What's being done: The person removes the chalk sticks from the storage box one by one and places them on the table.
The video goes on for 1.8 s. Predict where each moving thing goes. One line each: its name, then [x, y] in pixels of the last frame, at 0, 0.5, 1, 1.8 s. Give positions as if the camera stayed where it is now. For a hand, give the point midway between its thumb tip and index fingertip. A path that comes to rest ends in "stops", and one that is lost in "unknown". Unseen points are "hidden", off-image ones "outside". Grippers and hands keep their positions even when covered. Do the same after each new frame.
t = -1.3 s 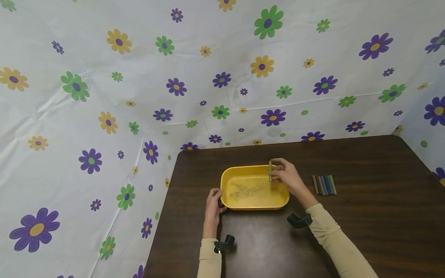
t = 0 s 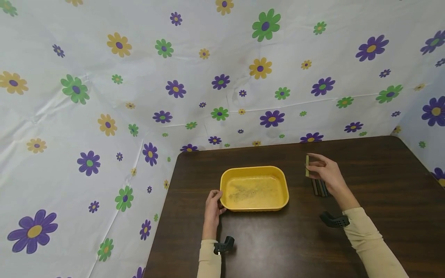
yellow-green chalk stick: [307, 165] [329, 171] [338, 181] [334, 184]
right hand: [309, 160] [332, 166] [342, 177] [339, 181]

